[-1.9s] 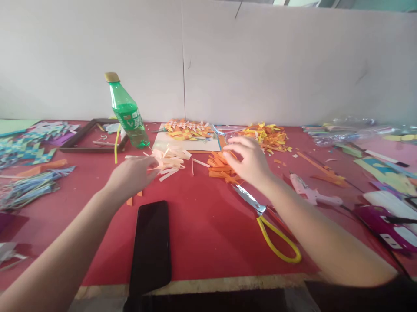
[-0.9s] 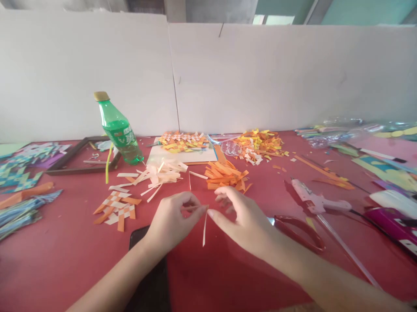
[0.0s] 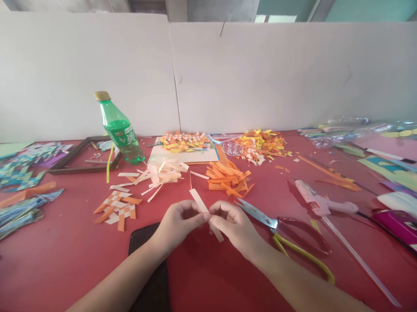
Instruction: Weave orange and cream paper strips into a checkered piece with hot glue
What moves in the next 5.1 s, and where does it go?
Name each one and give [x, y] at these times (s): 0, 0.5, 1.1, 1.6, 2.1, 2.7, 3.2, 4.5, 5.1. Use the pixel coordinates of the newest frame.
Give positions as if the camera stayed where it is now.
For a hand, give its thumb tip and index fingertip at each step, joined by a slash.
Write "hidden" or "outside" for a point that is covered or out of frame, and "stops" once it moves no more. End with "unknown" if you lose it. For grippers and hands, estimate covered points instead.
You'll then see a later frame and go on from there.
cream paper strip: [207, 214] [214, 235] [213, 230] [216, 229] [210, 223] [205, 225] [218, 279] stops
orange paper strip: hidden hidden hidden hidden hidden hidden [220, 190] [211, 216] [209, 237]
left hand: [212, 215]/[205, 216] [203, 212]/[206, 212] [208, 211]/[205, 219] [208, 211]/[201, 212] [204, 205]/[196, 204] [207, 208]/[200, 207] [208, 218]/[207, 209] [211, 222]/[207, 221] [212, 222]/[207, 225]
right hand: [208, 216]/[211, 219] [207, 212]/[213, 215] [211, 214]/[213, 223] [206, 214]/[210, 217] [207, 214]/[210, 211] [219, 208]/[218, 209] [231, 203]/[222, 195] [214, 217]/[211, 215] [214, 219]/[213, 223]

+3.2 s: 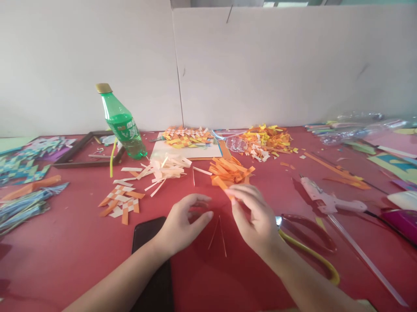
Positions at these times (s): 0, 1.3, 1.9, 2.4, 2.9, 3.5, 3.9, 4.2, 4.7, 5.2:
orange paper strip: [223, 186] [214, 212] [212, 233] [203, 214] [198, 211] [203, 225] [201, 226] [209, 225] [215, 239] [210, 239]
left hand: [211, 213]/[209, 204] [214, 217]/[210, 216] [215, 218]/[210, 221] [201, 196]/[197, 197] [196, 195]/[194, 193] [214, 211]/[209, 210] [213, 211]/[212, 213] [214, 212]/[213, 213] [215, 219]/[211, 218] [215, 219]/[209, 218]
right hand: [234, 200]/[225, 191] [217, 212]/[214, 211] [217, 215]/[217, 218] [212, 225]/[226, 231] [214, 227]/[212, 231] [215, 215]/[214, 218] [214, 212]/[217, 213] [217, 209]/[220, 212] [218, 215]/[218, 216] [218, 219]/[215, 219]

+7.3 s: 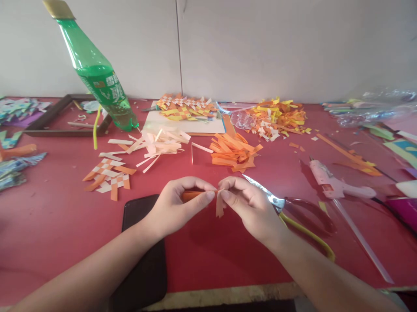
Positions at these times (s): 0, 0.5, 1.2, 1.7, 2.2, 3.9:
cream paper strip: [220, 205] [219, 205] [218, 206] [197, 188] [190, 187] [207, 180]
orange paper strip: [193, 196] hidden hidden [212, 207] stops
pink hot glue gun: [332, 185] [332, 185] [332, 185] [332, 185] [330, 183] [258, 205]
left hand: [215, 193]/[214, 195] [214, 191]/[209, 185] [219, 198]/[212, 193] [200, 176]/[188, 181] [200, 172]/[189, 179] [208, 181]/[210, 178]
right hand: [220, 189]/[222, 195] [218, 190]/[221, 196] [218, 191]/[226, 194] [234, 193]/[223, 193] [339, 187]/[328, 175] [253, 199]/[248, 195]

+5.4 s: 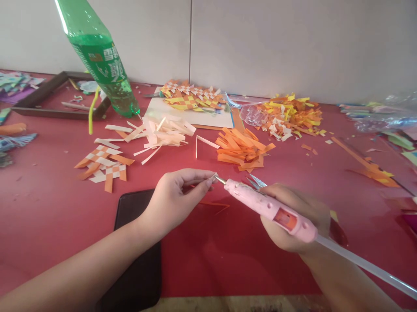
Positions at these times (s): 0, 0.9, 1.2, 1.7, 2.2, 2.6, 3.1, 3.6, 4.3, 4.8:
cream paper strip: [212, 179] [212, 180] [213, 180] [213, 180] [213, 179] [212, 179] [213, 179] [211, 177] [207, 175] [198, 186]
pink hot glue gun: [272, 212] [272, 212] [272, 211] [273, 211] [273, 211] [272, 212] [274, 211] [272, 211] [280, 187] [328, 191]
left hand: [214, 182]/[215, 178] [213, 182]/[214, 179] [214, 181]/[214, 178] [214, 181]/[215, 180] [213, 180]/[214, 180] [212, 180]/[214, 179] [213, 180]/[214, 178] [214, 178]/[213, 177] [211, 173]/[209, 176] [207, 170]/[202, 175]
right hand: [270, 202]/[268, 205] [270, 201]/[270, 208] [271, 201]/[272, 211] [270, 201]/[275, 213] [272, 201]/[275, 212] [271, 202]/[276, 216] [271, 202]/[273, 212] [269, 201]/[266, 206] [283, 188]/[277, 180] [355, 184]/[329, 180]

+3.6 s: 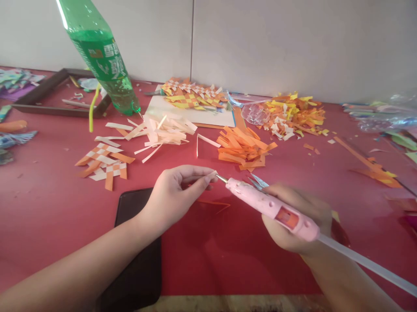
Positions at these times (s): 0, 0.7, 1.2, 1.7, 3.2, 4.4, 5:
cream paper strip: [212, 176] [208, 174] [199, 185] [198, 184] [204, 187] [204, 190] [208, 201]
orange paper strip: [216, 206] [216, 206] [216, 206] [216, 206] [225, 191] [227, 199] [238, 202]
pink hot glue gun: [274, 211] [282, 187] [329, 191] [333, 195] stops
left hand: [215, 177]/[214, 176] [212, 172]/[210, 175] [208, 169]/[203, 174] [208, 168]/[202, 171] [213, 173]/[209, 176] [214, 178]/[212, 180] [221, 187]/[216, 189]
right hand: [270, 200]/[267, 206] [285, 188]/[279, 180] [358, 185]/[331, 180] [222, 206]/[220, 209] [228, 196]/[229, 184] [235, 211]/[234, 215] [242, 196]/[238, 182]

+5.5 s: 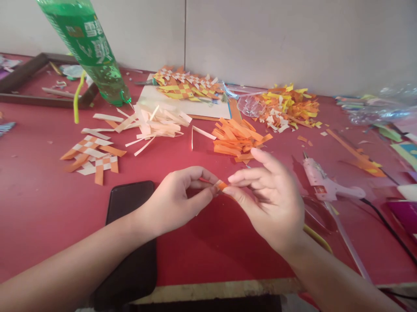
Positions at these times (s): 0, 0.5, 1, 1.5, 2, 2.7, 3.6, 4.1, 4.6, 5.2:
cream paper strip: [212, 188] [214, 189] [215, 189] [217, 186] [219, 183] hidden hidden hidden hidden [220, 219]
orange paper strip: [221, 185] [220, 186] [220, 186] [223, 187] [223, 185] [224, 188] [228, 192] [227, 193] [226, 195] [230, 190]
left hand: [223, 189]/[219, 190] [216, 192]/[218, 193] [216, 193]/[218, 195] [220, 199]/[221, 197] [224, 188]/[217, 190] [226, 194]/[222, 193] [227, 195]/[226, 193] [226, 193]/[221, 194] [222, 189]/[216, 194] [217, 197]/[231, 181]
right hand: [229, 188]/[250, 149] [227, 188]/[241, 158] [226, 189]/[240, 159] [227, 192]/[238, 164] [230, 194]/[239, 166] [231, 193]/[232, 194] [230, 196]/[234, 201] [227, 197]/[230, 200] [225, 200]/[227, 197] [233, 186]/[233, 192]

